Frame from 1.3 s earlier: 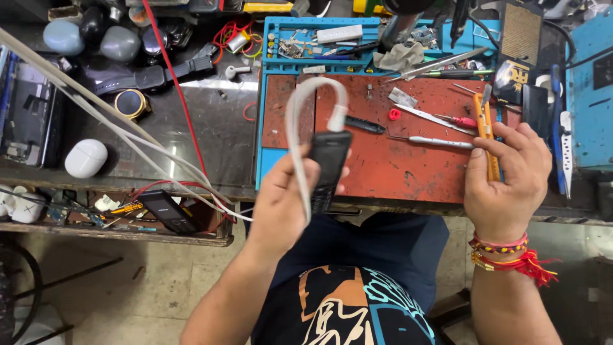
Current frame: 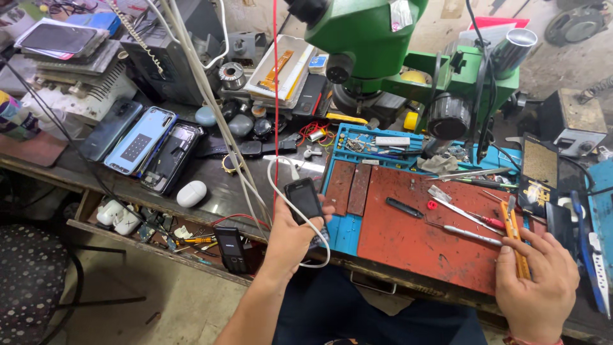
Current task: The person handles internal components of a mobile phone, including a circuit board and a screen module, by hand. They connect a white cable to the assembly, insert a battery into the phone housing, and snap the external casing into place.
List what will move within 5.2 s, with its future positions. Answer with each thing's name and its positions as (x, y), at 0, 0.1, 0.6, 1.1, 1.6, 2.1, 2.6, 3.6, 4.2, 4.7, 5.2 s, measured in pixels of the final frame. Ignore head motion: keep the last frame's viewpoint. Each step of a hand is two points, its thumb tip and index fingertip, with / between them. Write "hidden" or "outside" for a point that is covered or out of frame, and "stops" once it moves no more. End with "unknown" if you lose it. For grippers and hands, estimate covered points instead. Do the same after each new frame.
black phone with open back: (306, 209) (301, 195) (300, 175) (293, 180) (293, 180) (293, 180) (293, 180) (293, 180) hidden hidden hidden
black keypad phone with lit logo: (231, 249) (231, 249) (231, 249) (231, 249) (231, 249) (222, 237) (213, 241) (234, 259) (290, 177) (296, 177) (284, 178)
black phone back cover: (560, 228) (560, 228) (560, 228) (560, 228) (560, 228) (560, 228) (560, 228) (560, 228) (560, 228) (560, 228) (549, 233)
white charging cable: (302, 216) (305, 210) (335, 200) stops
left hand: (319, 217)/(306, 190) (312, 207)/(298, 185) (297, 194)/(294, 164) (308, 210)/(304, 182) (209, 251)/(176, 234) (241, 241)/(206, 224) (234, 239)/(210, 227) (222, 259)/(244, 220) (304, 188)/(273, 155) (301, 192)/(286, 161) (295, 190)/(278, 162)
right hand: (510, 253)/(509, 251) (513, 255)/(511, 251) (517, 257)/(514, 254) (517, 259)/(516, 254) (513, 256)/(512, 251) (508, 253)/(504, 244) (503, 244)/(502, 237) (495, 241)/(493, 236) (499, 252)/(494, 242) (492, 244)/(495, 240) (538, 254)/(551, 244)

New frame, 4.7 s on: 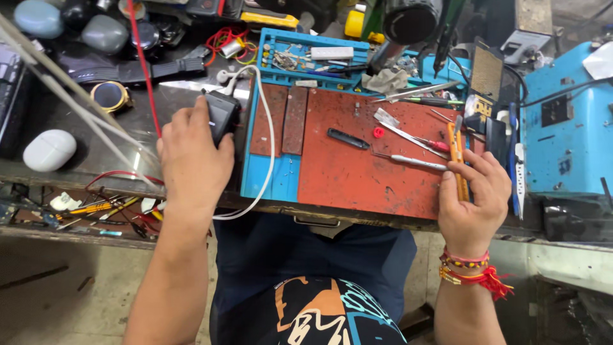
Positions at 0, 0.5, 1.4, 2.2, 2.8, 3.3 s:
black keypad phone with lit logo: (219, 119) (202, 123) (204, 136) stops
black phone back cover: (496, 142) (495, 149) (340, 196) (202, 114) (200, 110) (194, 131)
left hand: (229, 138)/(200, 97) (220, 137)/(187, 100) (362, 224)/(337, 163) (217, 130)/(194, 98) (215, 130)/(201, 105) (284, 208)/(293, 198)
right hand: (449, 173)/(452, 168) (489, 175)/(502, 163) (353, 252)/(355, 224) (471, 220)/(474, 213) (454, 198)/(462, 190) (492, 145)/(508, 131)

